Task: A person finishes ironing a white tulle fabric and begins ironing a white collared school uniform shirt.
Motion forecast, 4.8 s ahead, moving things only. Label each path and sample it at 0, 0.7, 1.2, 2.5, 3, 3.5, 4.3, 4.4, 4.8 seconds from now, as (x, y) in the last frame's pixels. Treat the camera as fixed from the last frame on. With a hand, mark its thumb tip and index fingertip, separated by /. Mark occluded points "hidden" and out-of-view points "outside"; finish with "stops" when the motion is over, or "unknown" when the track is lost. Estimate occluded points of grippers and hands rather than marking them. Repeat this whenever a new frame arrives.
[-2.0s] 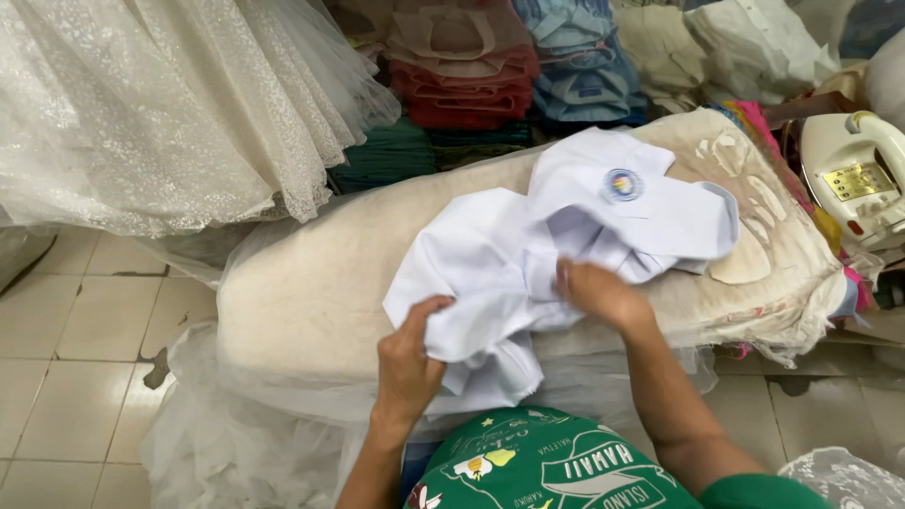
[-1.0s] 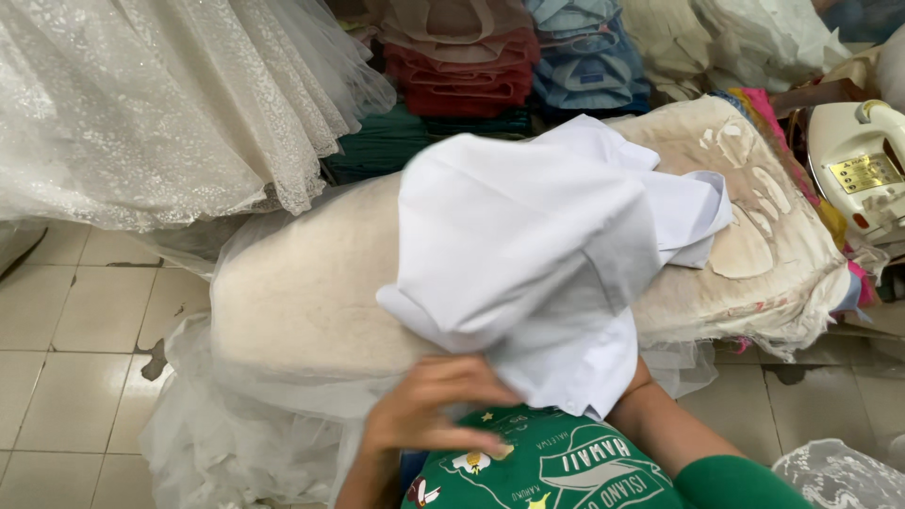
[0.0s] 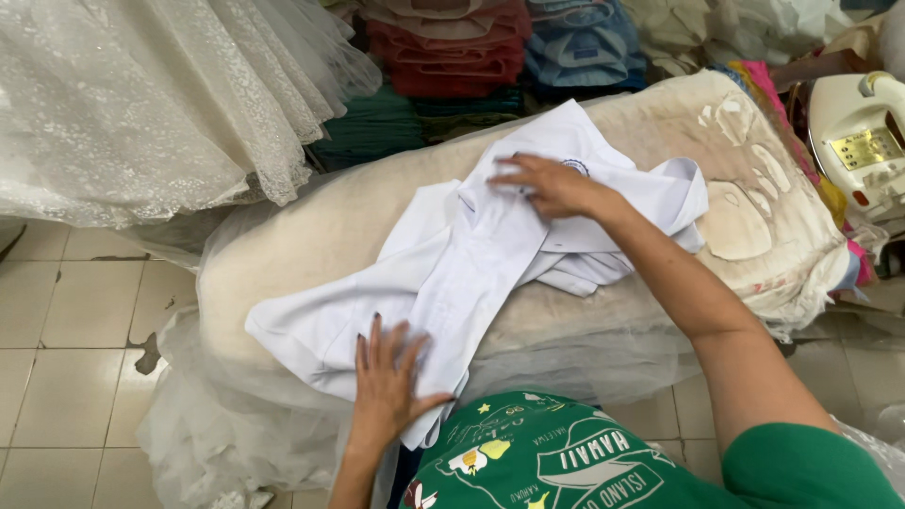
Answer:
white collared school uniform shirt: (478, 262) (465, 254) (456, 262) (465, 253) (473, 241) (481, 254) (474, 262) stops
left hand: (455, 407)/(425, 346) (291, 371)/(298, 350) (255, 349)/(247, 344) (301, 290)/(287, 301) (410, 260)/(435, 224) (446, 207)/(436, 207) (454, 224)/(452, 221) (454, 229)/(451, 222) (450, 235)/(449, 229)
right hand: (554, 205)/(495, 190) (546, 224)/(491, 223) (540, 193)/(525, 201) (585, 166)/(588, 154) (536, 219)/(503, 216) (491, 209)/(482, 207) (472, 232)/(466, 235) (471, 233)/(464, 235) (468, 240)/(459, 246)

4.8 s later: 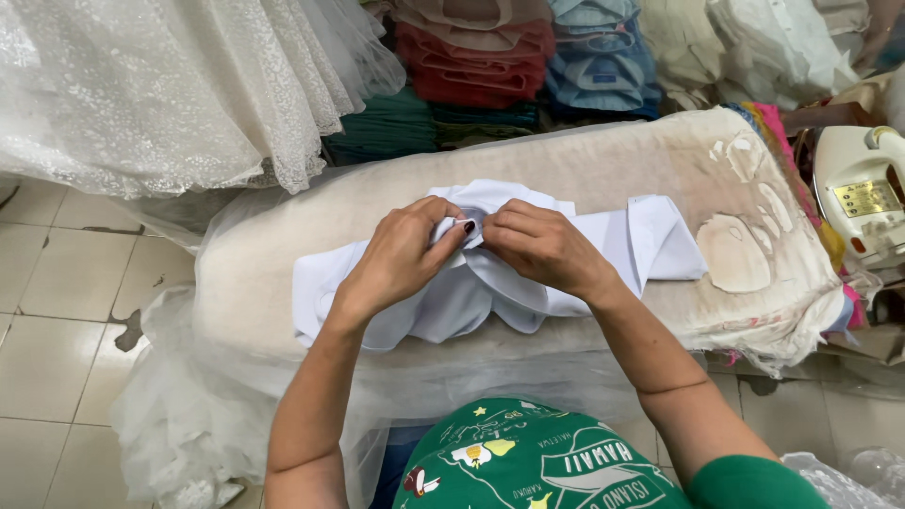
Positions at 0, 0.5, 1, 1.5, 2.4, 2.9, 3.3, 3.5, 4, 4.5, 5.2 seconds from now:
white collared school uniform shirt: (484, 271) (476, 272) (475, 275) (473, 273) (467, 277) (468, 278) (480, 276) (482, 265) (491, 263) (489, 258) (616, 177)
left hand: (466, 236)/(465, 231) (464, 237)/(461, 237) (449, 240)/(445, 231) (433, 231)/(438, 224) (432, 234)/(438, 239) (434, 248)/(449, 252) (434, 272)/(447, 272) (420, 290)/(408, 275) (435, 319)/(425, 305) (423, 323)/(421, 299) (462, 206)/(463, 195)
right hand: (482, 243)/(473, 247) (476, 242)/(476, 249) (456, 240)/(457, 232) (454, 226)/(448, 218) (453, 231)/(448, 221) (452, 252)/(463, 226) (480, 301)/(450, 265) (500, 269)/(495, 233) (533, 247)/(544, 211) (502, 227)/(485, 224) (818, 36)/(804, 19)

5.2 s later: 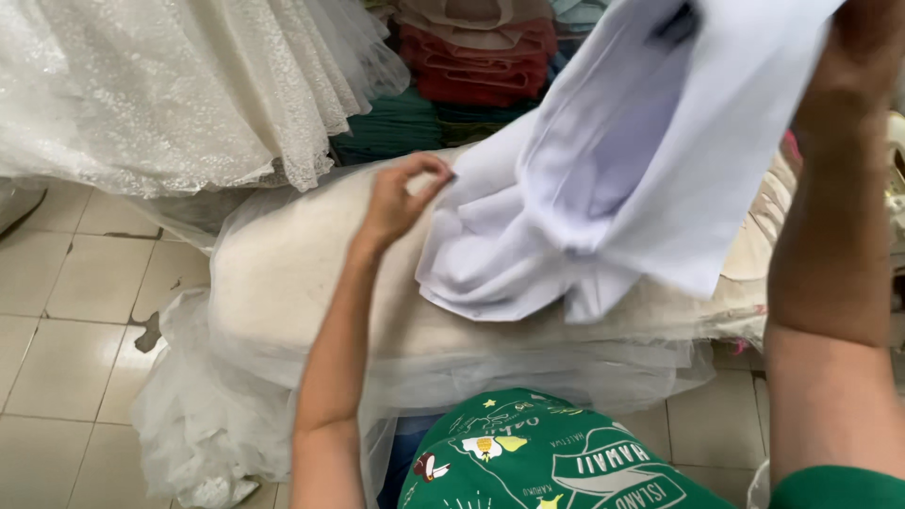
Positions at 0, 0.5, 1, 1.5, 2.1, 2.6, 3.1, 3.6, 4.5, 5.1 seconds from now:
white collared school uniform shirt: (608, 163) (590, 131) (410, 124) (445, 262) (450, 259) (448, 248) (415, 266) (471, 223) (464, 228) (475, 209)
left hand: (461, 197)/(462, 186) (391, 43)/(365, 45) unknown

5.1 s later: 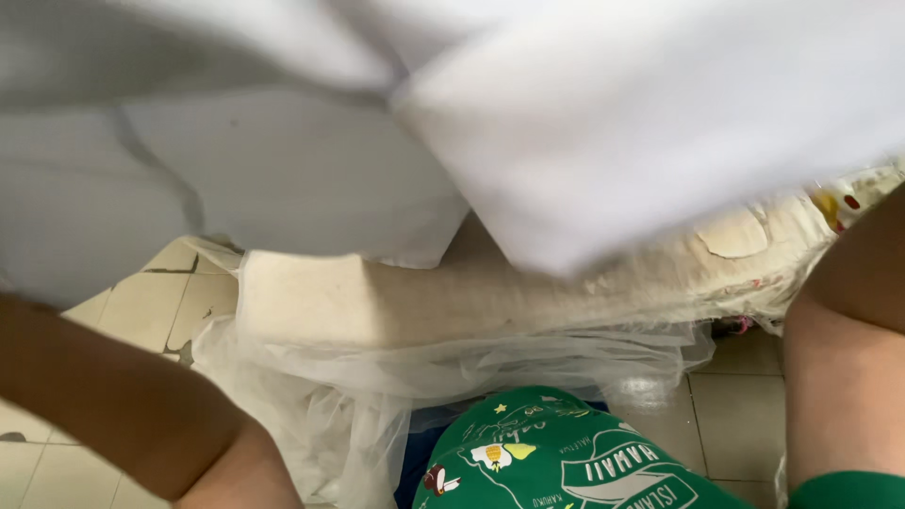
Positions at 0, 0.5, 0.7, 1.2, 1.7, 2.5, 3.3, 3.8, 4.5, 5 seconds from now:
white collared school uniform shirt: (473, 224) (480, 206) (482, 265) (486, 282) (484, 273) (484, 267) stops

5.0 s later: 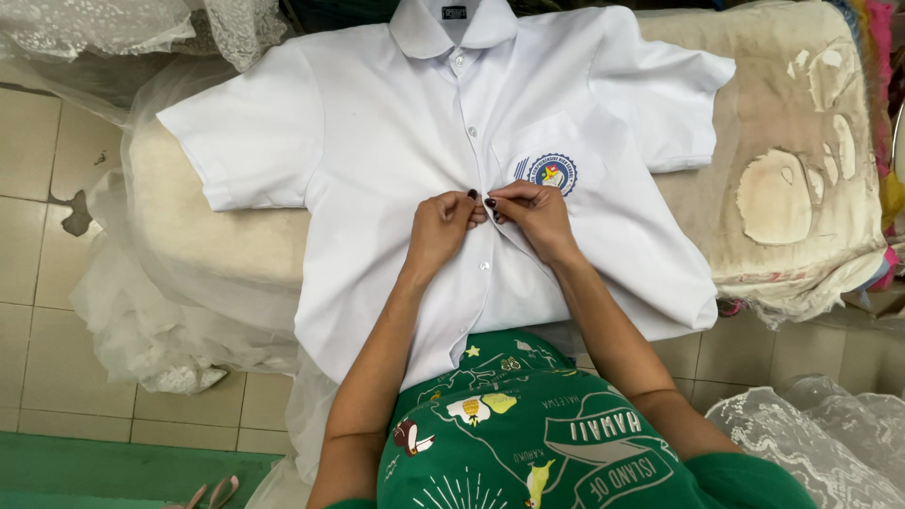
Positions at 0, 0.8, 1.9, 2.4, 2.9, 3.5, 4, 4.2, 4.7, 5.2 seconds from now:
white collared school uniform shirt: (478, 181) (479, 178) (477, 179) (481, 189) (484, 164) (488, 163) (494, 178) (488, 175) stops
left hand: (478, 209)/(485, 211) (479, 206)/(480, 203) (468, 195)/(471, 198) (254, 173)/(245, 220) (252, 99)/(237, 82) (465, 301)/(472, 291) (497, 290)/(491, 283) (479, 190)/(476, 176) (481, 181)/(480, 183) (484, 182)/(482, 187)
right hand: (492, 210)/(493, 201) (488, 211)/(489, 211) (488, 194)/(486, 200) (648, 128)/(700, 151) unknown

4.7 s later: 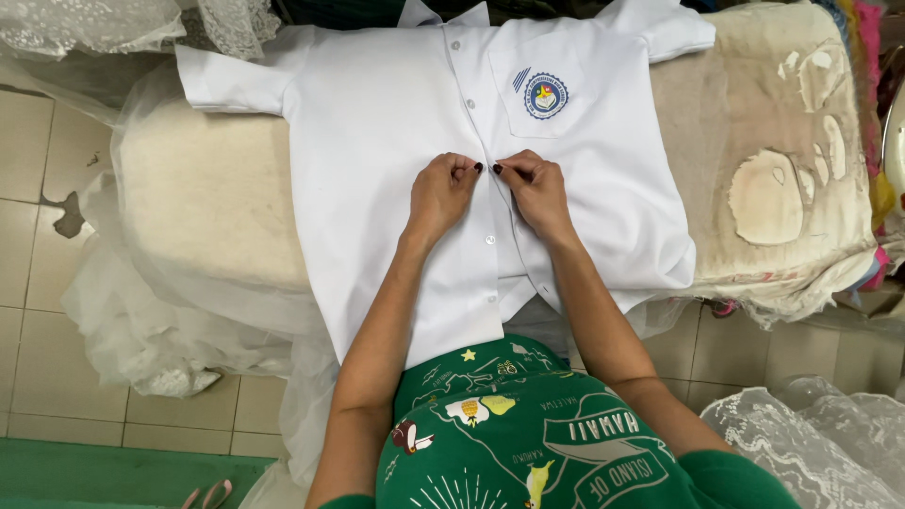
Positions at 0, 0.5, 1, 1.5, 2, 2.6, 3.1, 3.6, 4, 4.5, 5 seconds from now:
left hand: (475, 180)/(474, 183) (478, 181)/(476, 187) (479, 182)/(477, 188) (481, 177)/(484, 178) (475, 175)/(463, 162) (472, 177)/(462, 158) (473, 184)/(462, 168) (491, 252)/(487, 248) (489, 249)/(489, 251) (496, 248)/(497, 248) (495, 244)/(496, 237)
right hand: (499, 174)/(495, 170) (495, 175)/(491, 170) (495, 177)/(490, 174) (491, 183)/(492, 172) (488, 183)/(488, 176) (489, 182)/(493, 174) (497, 183)/(497, 183) (516, 242)/(513, 239) (509, 246)/(507, 242) (515, 246)/(508, 248) (499, 247)/(504, 243)

